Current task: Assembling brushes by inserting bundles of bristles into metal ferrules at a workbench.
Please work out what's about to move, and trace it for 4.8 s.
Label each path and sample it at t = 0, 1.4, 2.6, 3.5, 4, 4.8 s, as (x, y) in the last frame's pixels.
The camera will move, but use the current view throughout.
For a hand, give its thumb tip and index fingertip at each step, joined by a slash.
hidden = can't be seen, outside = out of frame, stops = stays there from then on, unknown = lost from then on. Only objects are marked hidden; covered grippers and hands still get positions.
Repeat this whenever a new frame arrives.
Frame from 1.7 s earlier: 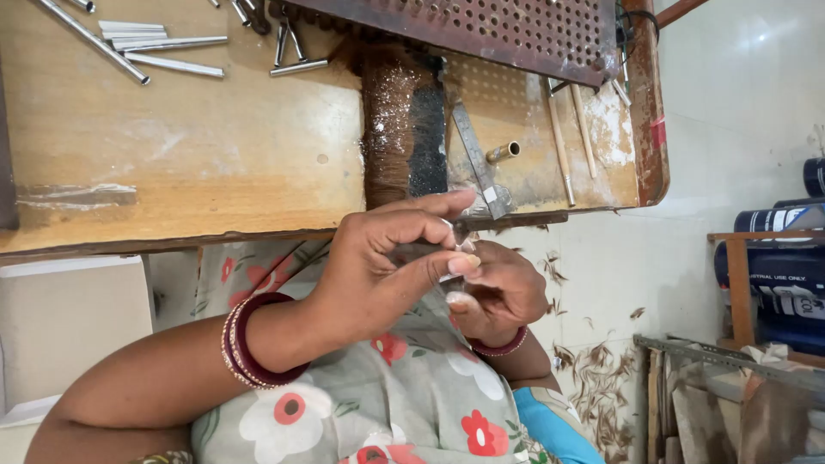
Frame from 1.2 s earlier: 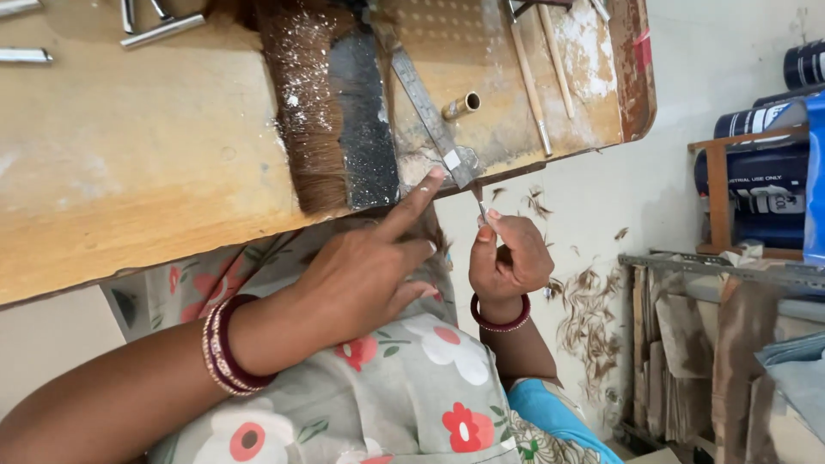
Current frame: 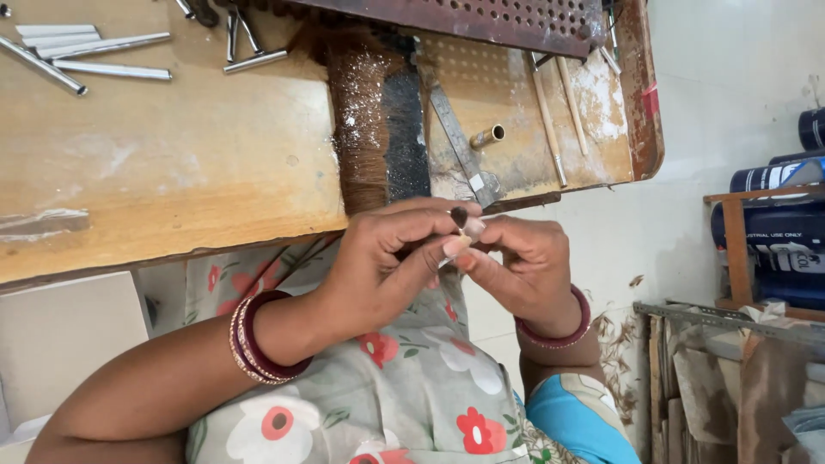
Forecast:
small tuft of brown bristles: hidden hidden (509, 195) (511, 155) (512, 136) (506, 136)
left hand: (454, 243)/(463, 235) (355, 212)/(350, 190) (425, 194)/(420, 200) (499, 182)/(538, 73) (400, 130)/(372, 67) (322, 124)/(306, 117)
right hand: (464, 257)/(464, 243) (373, 192)/(385, 189) (523, 211)/(520, 195) (487, 193)/(525, 121) (503, 152)/(555, 104) (477, 150)/(502, 124)

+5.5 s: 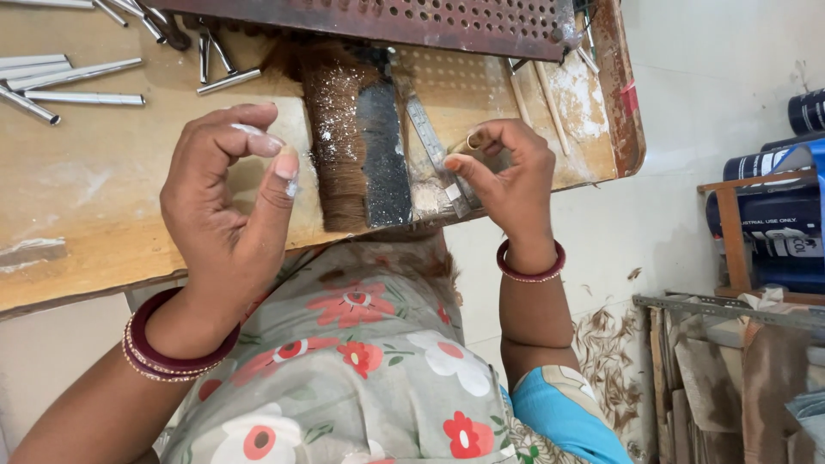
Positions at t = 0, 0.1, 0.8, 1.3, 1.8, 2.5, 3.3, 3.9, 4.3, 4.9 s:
silver metal ferrule: (229, 81) (229, 81) (229, 81) (229, 81) (296, 138) (405, 231) (406, 242) (396, 248) (394, 255) (427, 206)
small tuft of brown bristles: (474, 140) (475, 138) (464, 203) (446, 229) (467, 209) (436, 230) (423, 241) hidden hidden hidden
left hand: (288, 153)/(267, 149) (290, 159)/(270, 153) (436, 209)/(432, 192) (436, 230)/(428, 235) (248, 102)/(249, 94) (385, 238)/(392, 216) (387, 251)/(388, 228) (383, 251)/(380, 239) (389, 265)/(382, 246) (296, 177)/(296, 156)
right hand: (449, 152)/(476, 146) (462, 147)/(484, 136) (500, 206)/(488, 197) (448, 250)/(454, 218) (481, 219)/(485, 203) (468, 231)/(456, 217) (429, 238)/(448, 227) (420, 255)/(433, 228) (408, 337)/(424, 223) (454, 229)/(457, 208)

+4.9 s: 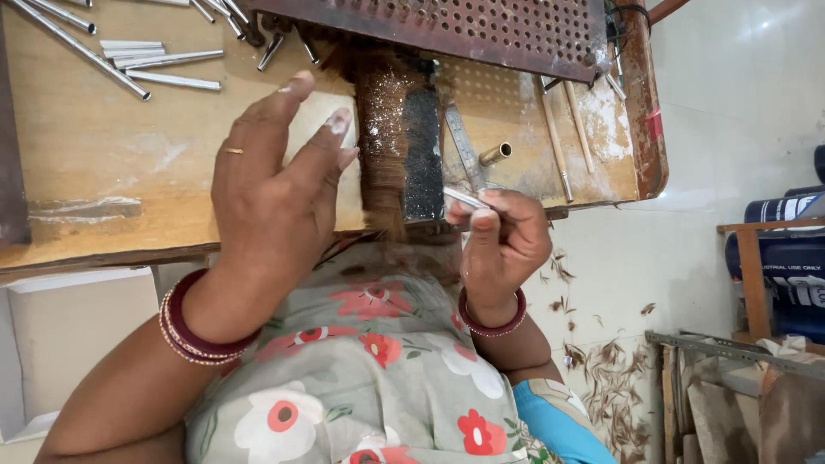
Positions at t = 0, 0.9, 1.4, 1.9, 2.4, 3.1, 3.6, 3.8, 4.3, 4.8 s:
silver metal ferrule: (467, 200) (364, 155) (376, 172) (432, 218) (436, 246) (445, 251) (505, 243) (508, 236) (496, 227) (485, 242)
metal-tipped wooden stick: (557, 147) (468, 229) (457, 224) (556, 143) stops
small tuft of brown bristles: hidden hidden hidden (425, 208) (434, 216) (446, 225) (504, 222) (500, 221) (485, 215) (482, 230)
left hand: (353, 159)/(358, 139) (363, 162)/(369, 157) (383, 183)/(383, 182) (433, 232)/(437, 212) (422, 228)/(423, 226) (442, 259)/(441, 249) (459, 278)/(460, 244) (465, 303)/(452, 280) (446, 276)/(447, 252) (486, 254)/(471, 266)
right hand: (491, 223)/(493, 205) (481, 236)/(494, 229) (463, 230)/(478, 223) (469, 245)/(473, 205) (443, 267)/(460, 245) (431, 263)/(449, 252) (500, 254)/(519, 245) (507, 249)/(512, 242) (495, 244)/(496, 235) (469, 278)/(475, 274)

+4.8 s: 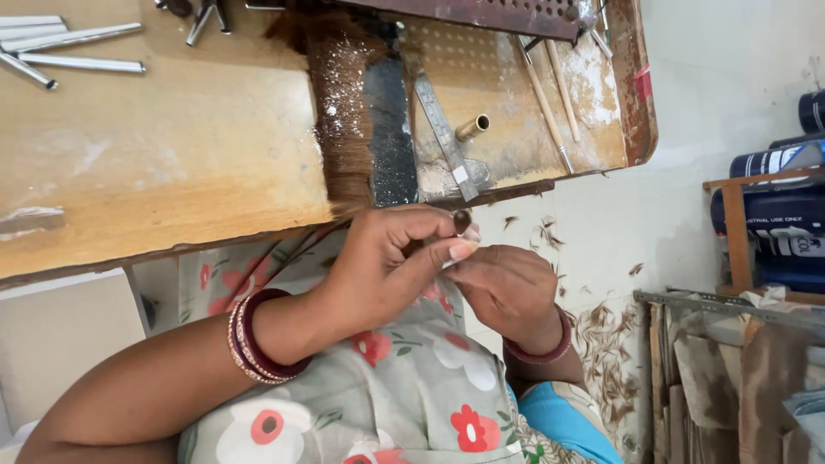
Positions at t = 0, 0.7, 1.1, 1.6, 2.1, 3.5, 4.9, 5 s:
left hand: (466, 248)/(451, 261) (348, 228)/(331, 130) (362, 207)/(320, 124) (352, 207)/(324, 108) (292, 177)/(223, 111) (391, 230)/(377, 239) (452, 159)/(489, 82) (444, 164)/(480, 86)
right hand: (452, 271)/(457, 267) (422, 152)/(438, 131) (363, 232)/(363, 209) (451, 280)/(455, 254) (359, 202)/(357, 188) (421, 233)/(427, 216) (493, 135)/(497, 133) (474, 151)/(484, 134)

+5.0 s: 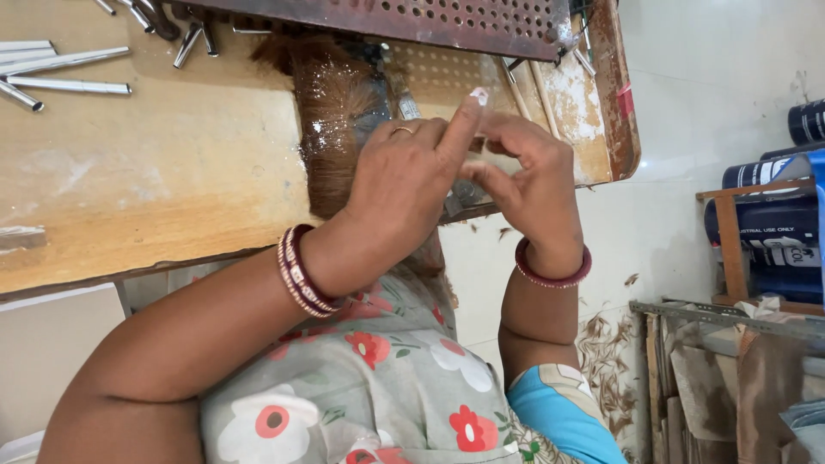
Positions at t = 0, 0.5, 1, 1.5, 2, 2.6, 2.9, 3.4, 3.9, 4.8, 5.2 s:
silver metal ferrule: (187, 45) (187, 45) (187, 45) (187, 45) (187, 45) (187, 45) (187, 45) (187, 45) (257, 110) (384, 227) (389, 231)
small tuft of brown bristles: hidden (462, 130) (470, 141) (465, 135) (469, 156) (473, 185) (455, 198) (470, 189) (483, 181) (425, 218) (419, 226)
left hand: (437, 166)/(470, 92) (384, 259)/(333, 126) (387, 260)/(339, 133) (390, 262)/(331, 129) (392, 256)/(329, 119) (441, 200)/(432, 150) (446, 195)/(436, 210) (420, 205)/(408, 217) (194, 45)/(201, 44) (379, 231)/(383, 204) (385, 236)/(382, 213)
right hand: (465, 154)/(475, 138) (446, 150)/(487, 86) (441, 149)/(461, 141) (435, 145)/(463, 143) (463, 123)/(479, 117) (513, 185)/(497, 179) (485, 212)/(472, 202) (439, 214)/(447, 204) (494, 193)/(503, 176) (453, 222)/(441, 209) (438, 233)/(440, 216)

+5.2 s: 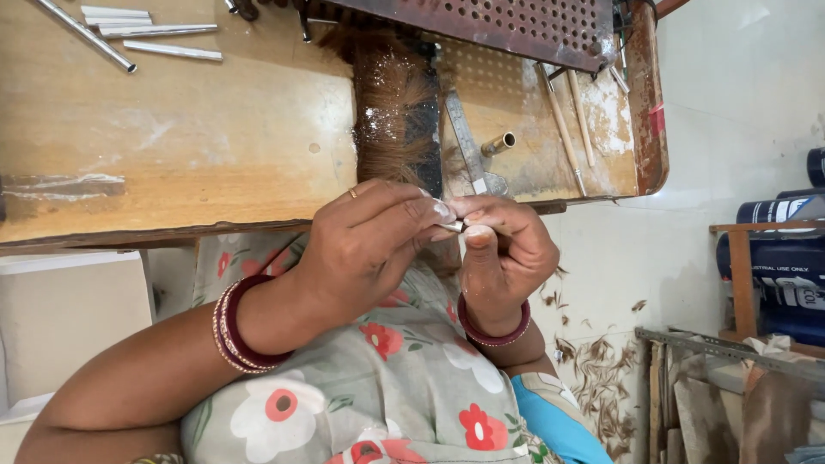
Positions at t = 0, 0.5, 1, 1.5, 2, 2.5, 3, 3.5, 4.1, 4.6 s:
silver metal ferrule: (447, 226) (441, 237) (436, 239) (430, 217) (375, 161) (374, 164) (376, 183) (448, 236) (430, 253) (445, 249)
metal-tipped wooden stick: (566, 139) (566, 139) (566, 139) (566, 139) (569, 133) (459, 230) (543, 169) (546, 135) stops
small tuft of brown bristles: (464, 227) (474, 245) hidden hidden hidden hidden (368, 165) hidden hidden (444, 226)
left hand: (430, 233)/(433, 210) (431, 244)/(432, 220) (436, 248)/(432, 227) (432, 237)/(430, 224) (383, 170)/(384, 167) (375, 167)/(381, 162) (389, 191)/(376, 192) (451, 253)/(431, 228) (411, 221)/(415, 230) (443, 256)/(446, 245)
right hand: (483, 235)/(482, 220) (443, 243)/(464, 224) (463, 310)/(473, 208) (458, 250)/(460, 225) (576, 166)/(586, 172) (482, 244)/(495, 236) (552, 186)/(558, 180) (453, 261)/(460, 234) (445, 274)/(454, 251) (437, 285)/(451, 271)

